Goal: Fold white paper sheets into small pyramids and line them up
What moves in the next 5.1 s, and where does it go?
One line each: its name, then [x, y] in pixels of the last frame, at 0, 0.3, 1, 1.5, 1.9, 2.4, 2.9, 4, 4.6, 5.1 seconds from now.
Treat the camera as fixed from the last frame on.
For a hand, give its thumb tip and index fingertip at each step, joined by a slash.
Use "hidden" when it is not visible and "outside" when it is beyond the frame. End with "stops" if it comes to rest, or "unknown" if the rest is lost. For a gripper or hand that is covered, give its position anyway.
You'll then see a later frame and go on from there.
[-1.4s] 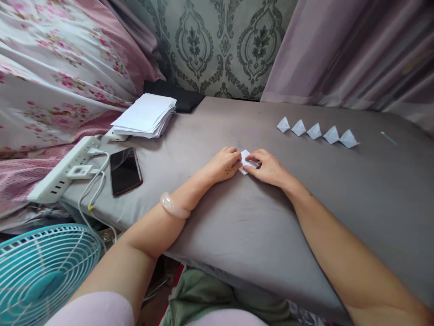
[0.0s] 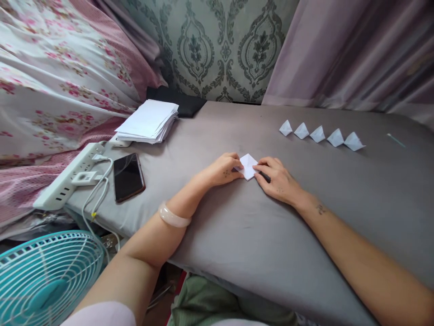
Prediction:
folded white paper: [248, 166] [249, 165] [249, 165] [249, 166] [250, 167] [252, 166] [257, 154] [251, 168] [258, 157] [258, 159]
left hand: [243, 175]/[245, 172] [243, 167]/[239, 170] [236, 161]/[233, 164] [237, 162]/[234, 163] [241, 165]/[237, 166] [246, 162]/[239, 163] [251, 153]/[241, 151] [258, 157]/[250, 164] [253, 149]/[254, 149] [254, 151]/[252, 154]
right hand: [257, 175]/[250, 169] [254, 176]/[253, 169] [262, 163]/[263, 169] [261, 164]/[264, 167] [261, 165]/[260, 164] [263, 164]/[262, 164] [270, 155]/[274, 151] [259, 161]/[254, 164] [268, 152]/[263, 156] [265, 154]/[272, 150]

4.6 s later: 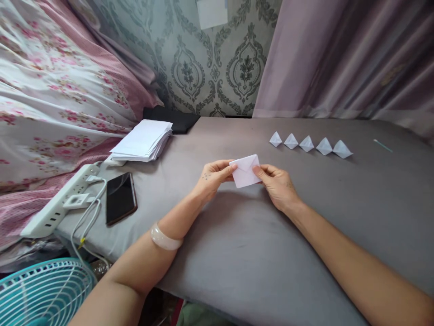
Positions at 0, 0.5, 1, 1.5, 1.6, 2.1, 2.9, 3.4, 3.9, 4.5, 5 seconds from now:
left hand: [239, 165]/[241, 164] [240, 167]/[240, 168] [245, 170]/[246, 171] [244, 170]/[245, 169] [243, 169]/[245, 170] [243, 169]/[241, 172] [240, 168]/[239, 170] [237, 165]/[231, 167] [244, 175]/[239, 170] [235, 176]/[239, 175] [234, 182]/[237, 184]
right hand: [254, 166]/[252, 169] [252, 169]/[259, 164] [256, 163]/[255, 165] [255, 164]/[254, 168] [255, 164]/[254, 168] [254, 164]/[261, 157] [251, 168]/[249, 174] [257, 162]/[246, 167] [247, 172]/[250, 178] [255, 174]/[247, 176] [252, 188]/[249, 187]

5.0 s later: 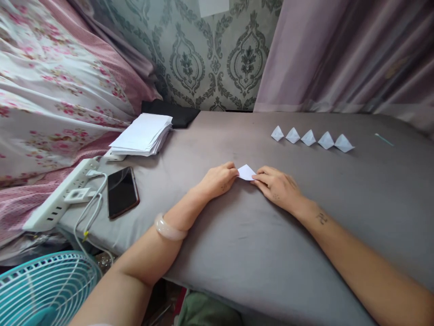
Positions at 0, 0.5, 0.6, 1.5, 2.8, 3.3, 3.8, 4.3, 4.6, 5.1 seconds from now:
folded white paper: [246, 172] [247, 171] [246, 171] [246, 171] [255, 176] [255, 178] [258, 178] [262, 185] [263, 182] [256, 164]
left hand: [237, 176]/[239, 178] [235, 172]/[233, 175] [235, 172]/[232, 175] [234, 172]/[232, 173] [251, 178]/[248, 167] [258, 178]/[249, 177] [259, 176]/[249, 177] [260, 184]/[254, 184] [258, 183]/[255, 183] [251, 170]/[248, 171]
right hand: [254, 181]/[251, 181] [257, 174]/[259, 180] [257, 173]/[260, 180] [257, 174]/[255, 175] [267, 176]/[267, 176] [280, 161]/[272, 166] [270, 168]/[262, 167] [271, 168]/[270, 179] [267, 169]/[263, 176] [259, 174]/[259, 185]

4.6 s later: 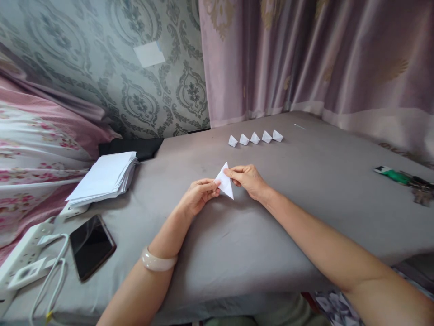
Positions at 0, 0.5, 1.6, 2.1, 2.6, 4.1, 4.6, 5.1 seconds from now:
folded white paper: [224, 181] [215, 170] [216, 169] [214, 171] [221, 170] [218, 172] [216, 179] [222, 181]
left hand: [221, 183]/[220, 184] [214, 176]/[213, 177] [215, 177]/[212, 175] [214, 177]/[212, 175] [220, 179]/[216, 176] [216, 176]/[208, 174] [215, 175]/[216, 175] [220, 180]/[218, 182]
right hand: [222, 170]/[224, 176] [219, 176]/[223, 185] [226, 171]/[221, 166] [222, 175]/[218, 173] [222, 170]/[222, 173] [221, 172]/[224, 170] [218, 178]/[221, 171] [222, 170]/[222, 176]

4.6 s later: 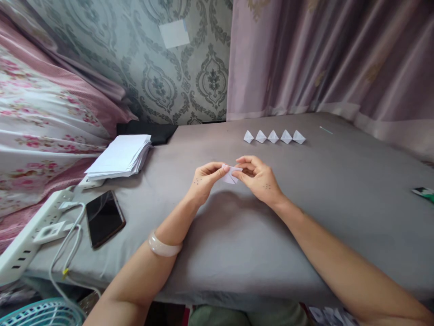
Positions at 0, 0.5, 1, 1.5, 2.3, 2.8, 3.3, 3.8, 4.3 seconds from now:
left hand: [231, 170]/[231, 170] [235, 176]/[232, 177] [234, 174]/[231, 176] [237, 178]/[231, 183] [238, 177]/[230, 187] [239, 178]/[231, 187] [239, 181]/[232, 187] [228, 173]/[226, 182] [229, 184]/[229, 179]
right hand: [232, 174]/[237, 167] [238, 166]/[236, 172] [236, 168]/[235, 176] [237, 167]/[235, 175] [233, 174]/[233, 178] [232, 174]/[235, 179] [232, 174]/[233, 177] [234, 169]/[234, 172] [238, 176]/[237, 174]

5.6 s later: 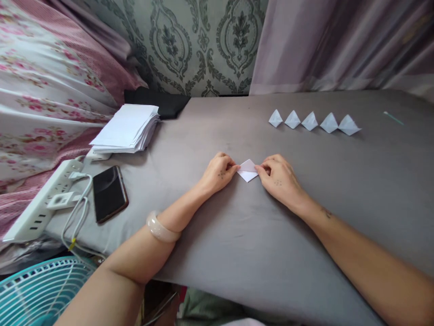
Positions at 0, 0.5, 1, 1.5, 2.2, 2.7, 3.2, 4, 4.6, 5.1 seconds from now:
folded white paper: [248, 170] [248, 170] [248, 171] [249, 171] [245, 171] [249, 172] [250, 168] [238, 170] [248, 157] [247, 160]
left hand: [238, 167]/[236, 170] [238, 166]/[235, 169] [238, 166]/[243, 163] [237, 167]/[249, 168] [238, 167]/[238, 168] [240, 169]/[239, 170] [245, 163]/[241, 160] [249, 165]/[244, 167] stops
right hand: [258, 167]/[258, 172] [256, 166]/[260, 173] [258, 168]/[266, 170] [263, 164]/[256, 161] [247, 173]/[246, 171] [251, 167]/[250, 157] [251, 163]/[251, 152] [241, 171]/[243, 173] [251, 163]/[257, 168] [250, 165]/[250, 163]

